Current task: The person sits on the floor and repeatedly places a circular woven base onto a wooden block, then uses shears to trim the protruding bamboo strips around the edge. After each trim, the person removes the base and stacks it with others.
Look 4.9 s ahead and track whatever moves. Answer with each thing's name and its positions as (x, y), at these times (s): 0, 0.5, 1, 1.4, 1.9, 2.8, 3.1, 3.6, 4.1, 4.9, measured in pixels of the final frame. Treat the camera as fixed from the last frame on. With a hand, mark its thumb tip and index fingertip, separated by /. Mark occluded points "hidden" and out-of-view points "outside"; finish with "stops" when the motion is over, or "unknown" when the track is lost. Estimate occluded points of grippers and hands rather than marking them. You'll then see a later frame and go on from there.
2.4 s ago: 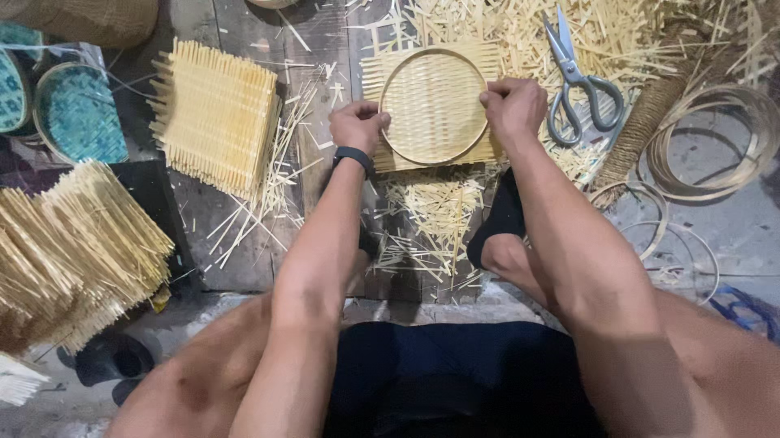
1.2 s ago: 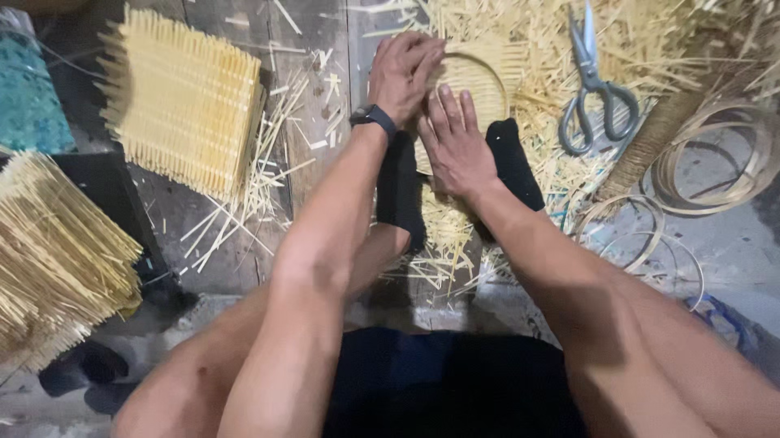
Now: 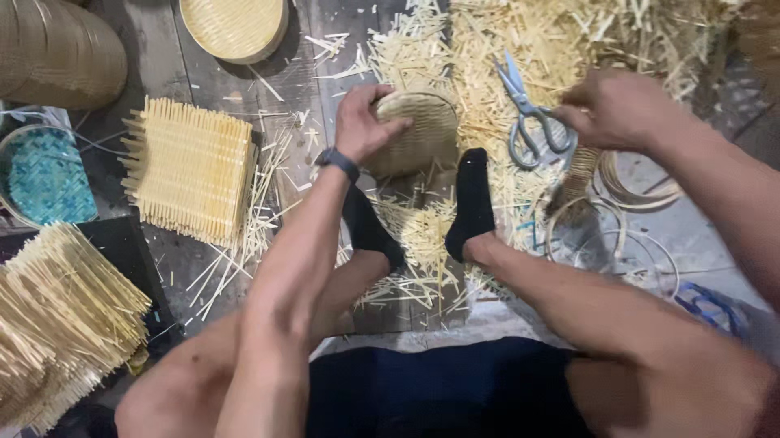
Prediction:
large metal shears: (530, 116) (539, 125) (531, 179) (541, 128) (499, 146) (491, 141) (492, 141) (479, 137) stops
round wooden block: (414, 176) (413, 153) (417, 153) (415, 154) (423, 153) (426, 164) (426, 166) (431, 174) (424, 168) (423, 167)
woven bamboo base: (414, 131) (459, 145) (460, 161) (457, 173) (460, 182) hidden hidden hidden hidden hidden
left hand: (402, 123)/(389, 97) (412, 181)/(388, 147) (433, 190)/(418, 136) (439, 181)/(417, 137) (443, 188)/(428, 143) (447, 190)/(408, 144) (438, 198)/(422, 142) (420, 197)/(445, 154) (439, 197)/(408, 144) (442, 195)/(417, 140)
right hand: (563, 117)/(569, 109) (536, 166)/(558, 140) (538, 179)/(537, 173) (538, 141)/(536, 145) (498, 157)/(514, 147) (494, 160)/(519, 141) (503, 154)/(518, 139) (490, 153)/(509, 128) (489, 155)/(506, 131) (495, 149)/(504, 131)

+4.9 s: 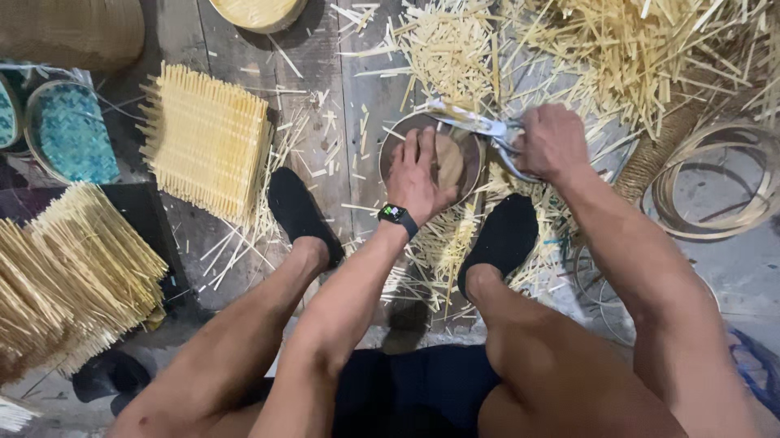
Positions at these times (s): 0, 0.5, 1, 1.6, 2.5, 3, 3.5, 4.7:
large metal shears: (494, 128) (523, 119) (585, 106) stops
round wooden block: (433, 158) (434, 163) (444, 171) (446, 172) (451, 147) (473, 143) (532, 149) (561, 146)
woven bamboo base: hidden hidden hidden hidden hidden (459, 129) (418, 146) outside
bamboo hoop: hidden hidden (447, 167) (450, 171) (453, 147) (463, 129) (418, 146) outside
left hand: (451, 190)/(428, 127) (442, 205)/(446, 136) (425, 128)/(423, 120) (407, 145)/(398, 146) (424, 188)/(426, 187) (443, 162)/(434, 133) (374, 106)/(379, 128) (277, 16)/(284, 11)
right hand: (520, 142)/(534, 122) (526, 144)/(545, 131) (492, 157)/(494, 153) (493, 178)/(505, 178) (483, 178)/(484, 183) (456, 171)/(498, 122) (554, 147)/(544, 126) (543, 166)/(595, 120)

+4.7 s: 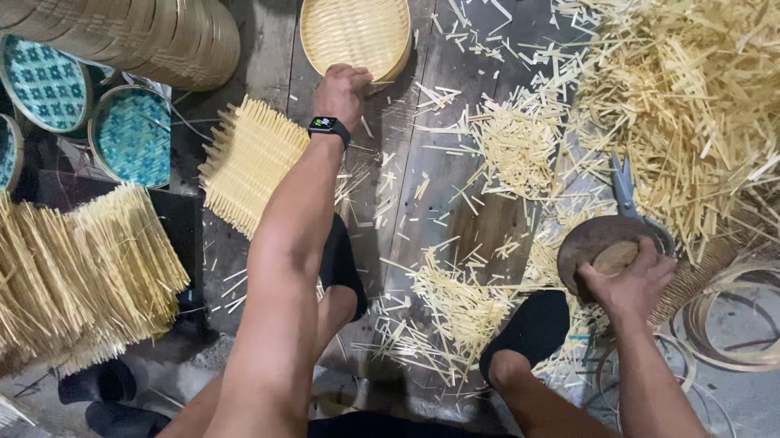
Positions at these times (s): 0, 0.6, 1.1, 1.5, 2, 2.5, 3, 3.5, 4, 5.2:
round wooden block: (607, 255) (587, 249) (477, 232) (479, 232) hidden hidden hidden hidden hidden hidden
woven bamboo base: (250, 161) (250, 161) (250, 161) (235, 174) (482, 233) (481, 235) (493, 239) stops
bamboo hoop: hidden hidden hidden hidden hidden hidden outside (575, 286) (507, 332) (485, 232)
left hand: (360, 83)/(367, 79) (438, 168)/(428, 148) (315, 182)/(296, 151) (260, 186)/(249, 166) (460, 271)/(452, 240) (426, 232)/(416, 213) (417, 216)/(398, 191) (495, 219)/(521, 221) (444, 229)/(430, 257) (434, 220)/(429, 210)
right hand: (585, 268)/(644, 238) (609, 257)/(613, 229) (525, 262)/(518, 263) (534, 264)/(526, 262) (523, 246)/(530, 239) (594, 253)/(615, 245) (758, 311)/(760, 309) (587, 417)/(578, 404) (602, 301)/(623, 332) (538, 241)/(546, 233)

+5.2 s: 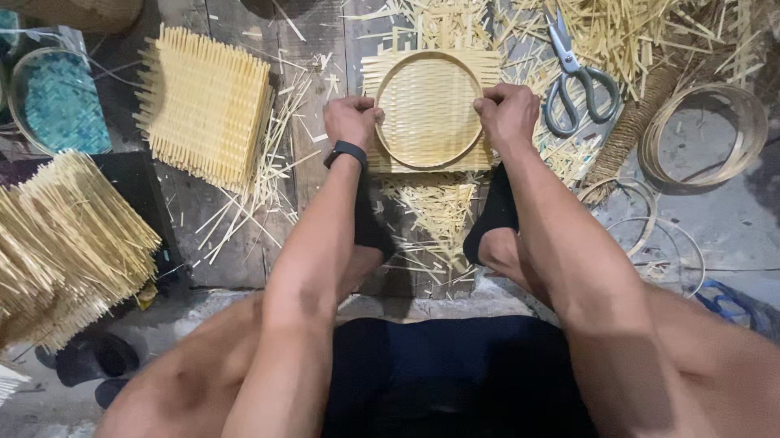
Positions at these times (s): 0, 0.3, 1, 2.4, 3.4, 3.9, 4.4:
large metal shears: (573, 75) (573, 75) (573, 75) (573, 75) (551, 94) (505, 154) (517, 117)
woven bamboo base: (430, 109) (430, 109) (446, 106) (429, 121) (473, 99) (478, 109) (441, 64)
left hand: (378, 112)/(371, 103) (382, 117)/(372, 109) (416, 75)/(414, 55) (415, 64)/(407, 80) (444, 130)/(396, 84) (442, 142)/(432, 88) (455, 139)/(427, 86)
right hand: (480, 102)/(485, 93) (482, 105)/(488, 98) (410, 174)/(417, 104) (448, 66)/(442, 70) (543, 135)/(562, 118) (482, 149)/(487, 142) (506, 139)/(536, 116)

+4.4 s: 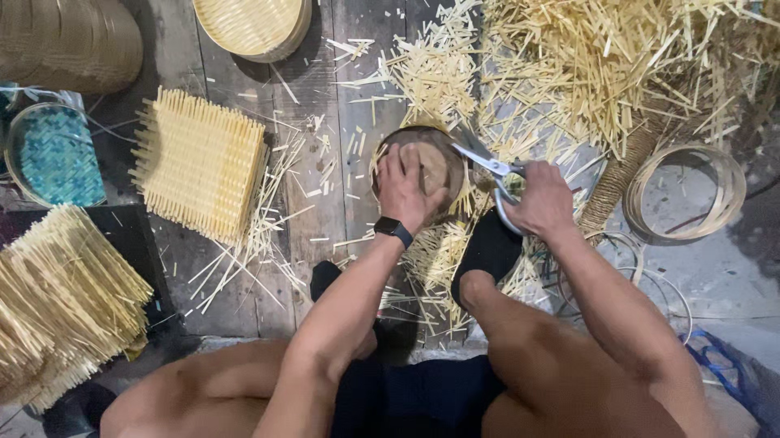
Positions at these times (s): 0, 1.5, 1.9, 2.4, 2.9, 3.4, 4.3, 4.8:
large metal shears: (502, 170) (496, 153) (521, 172) (490, 160) (482, 158) (485, 159) (492, 157) (484, 157)
round wooden block: (419, 168) (424, 175) (425, 177) (426, 178) (427, 182) (418, 178) (418, 179) (422, 185)
left hand: (442, 190)/(413, 142) (434, 218)/(436, 153) (451, 212)/(407, 152) (438, 218)/(425, 154) (419, 221)/(438, 163) (426, 217)/(418, 151) (431, 210)/(409, 149) (425, 224)/(434, 161)
right hand: (492, 191)/(521, 169) (502, 174)/(532, 153) (520, 193)/(550, 170) (497, 182)/(524, 162) (492, 178)/(517, 159) (509, 173)/(520, 164) (503, 174)/(521, 164) (491, 176)/(518, 154)

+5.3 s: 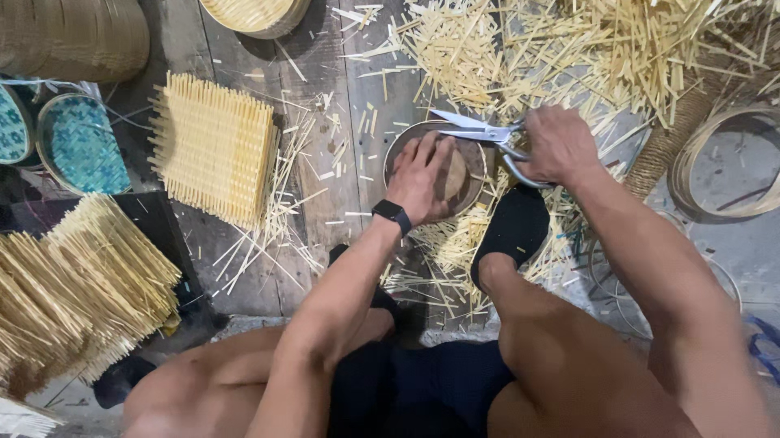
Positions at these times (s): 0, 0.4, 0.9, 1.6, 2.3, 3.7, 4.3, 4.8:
large metal shears: (497, 135) (586, 99) stops
round wooden block: (436, 168) (439, 172) (456, 176) (455, 164) (475, 155) (568, 151) (566, 147) (431, 155)
woven bamboo base: hidden hidden hidden hidden (460, 138) outside outside outside
bamboo hoop: hidden hidden (458, 174) (455, 166) (465, 141) outside outside outside
left hand: (446, 206)/(452, 138) (424, 129)/(403, 113) (450, 125)/(448, 121) (407, 162)/(408, 159) (431, 181)/(427, 155) (270, 35)/(275, 10) (275, 39)/outside (370, 138)/(363, 131)
right hand: (516, 150)/(539, 136) (578, 116)/(610, 115) (494, 154)/(500, 154) (501, 164)/(500, 169) (483, 171)/(509, 145) (549, 165)/(606, 116) (554, 153)/(616, 107) (469, 146)/(471, 160)

